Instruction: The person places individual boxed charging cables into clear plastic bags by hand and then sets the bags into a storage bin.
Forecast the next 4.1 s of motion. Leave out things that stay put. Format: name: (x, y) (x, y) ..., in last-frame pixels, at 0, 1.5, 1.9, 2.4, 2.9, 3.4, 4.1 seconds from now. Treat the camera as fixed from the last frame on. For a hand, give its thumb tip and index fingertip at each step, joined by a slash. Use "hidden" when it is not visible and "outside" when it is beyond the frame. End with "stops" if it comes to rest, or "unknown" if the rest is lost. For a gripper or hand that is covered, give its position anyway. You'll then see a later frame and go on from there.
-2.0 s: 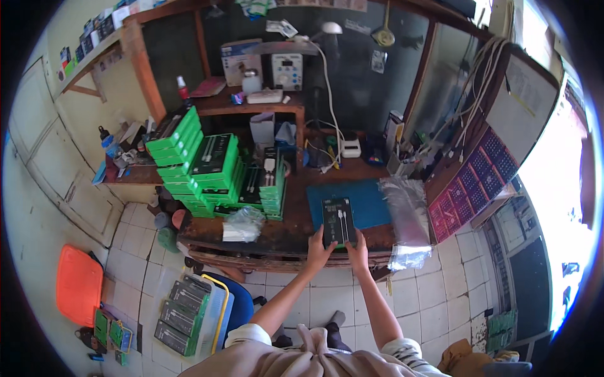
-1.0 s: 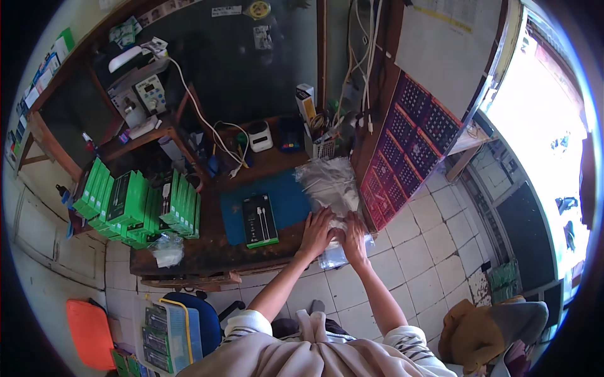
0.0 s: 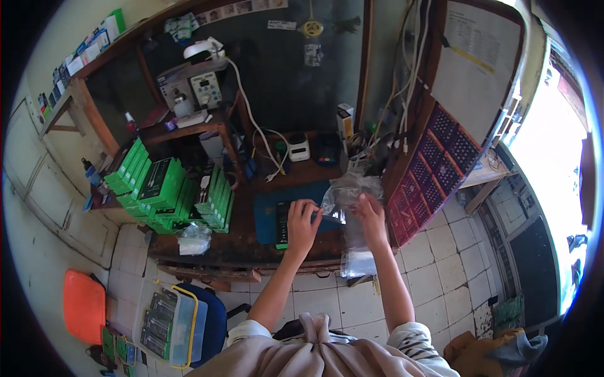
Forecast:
black and green charging cable box: (284, 223) (284, 223) (284, 223) (284, 223) (284, 223) (286, 214) (312, 149)
clear plastic bag: (342, 197) (187, 275) (190, 273) (175, 260) (189, 249) (202, 226) (237, 208)
left hand: (320, 211)/(315, 210) (164, 266)/(161, 261) (169, 269)/(163, 263) (143, 251)/(141, 250) (163, 234)/(162, 230) (189, 214)/(186, 210) (234, 190)/(229, 185)
right hand: (362, 196)/(357, 195) (185, 267)/(182, 262) (186, 268)/(179, 260) (175, 250)/(179, 246) (204, 226)/(210, 214) (250, 237)/(275, 217) (295, 164)/(286, 160)

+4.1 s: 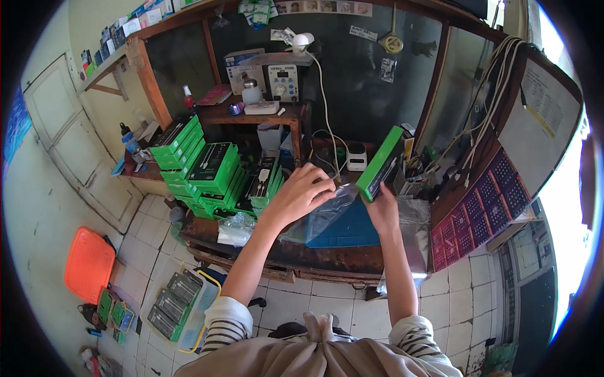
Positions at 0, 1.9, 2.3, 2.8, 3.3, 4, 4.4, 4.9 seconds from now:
black and green charging cable box: (381, 164) (338, 174) (339, 178) (332, 177) (317, 161) (309, 168) (305, 179) (307, 196)
clear plastic bag: (326, 213) (293, 220) (300, 222) (302, 221) (310, 215) (306, 215) (307, 207) (314, 203)
left hand: (331, 195)/(328, 190) (300, 195)/(293, 188) (299, 203)/(297, 194) (306, 202)/(302, 189) (312, 192)/(299, 158) (305, 204)/(289, 137) (305, 199)/(299, 153) (309, 194)/(305, 181)
right hand: (384, 180)/(374, 173) (339, 202)/(343, 187) (341, 206)/(346, 190) (335, 205)/(341, 186) (332, 202)/(347, 168) (331, 200)/(355, 145) (330, 197)/(342, 151) (335, 190)/(334, 179)

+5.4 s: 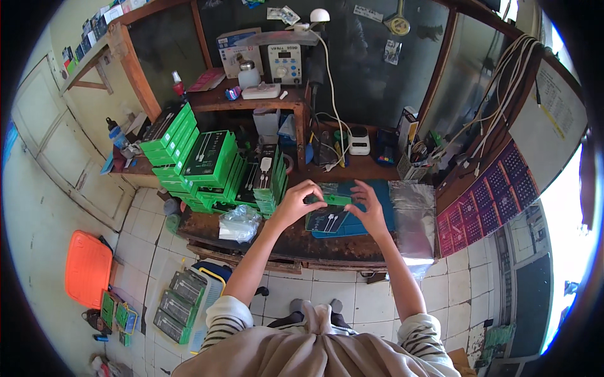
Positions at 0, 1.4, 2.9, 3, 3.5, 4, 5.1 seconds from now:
black and green charging cable box: (328, 211) (322, 225) (332, 216) (332, 214) (341, 214) (305, 239) (172, 296)
clear plastic bag: (328, 208) (326, 197) (333, 206) (332, 209) (341, 213) (305, 238) (171, 296)
left hand: (325, 205)/(319, 199) (309, 162)/(300, 141) (317, 190)/(308, 189) (319, 187)/(309, 183) (334, 221)/(328, 197) (298, 260)/(283, 246) (178, 328)/(159, 316)
right hand: (348, 202)/(351, 196) (350, 174)/(352, 173) (346, 189)/(355, 174) (336, 206)/(340, 184) (346, 220)/(352, 206) (310, 247)/(319, 238) (175, 297)/(179, 290)

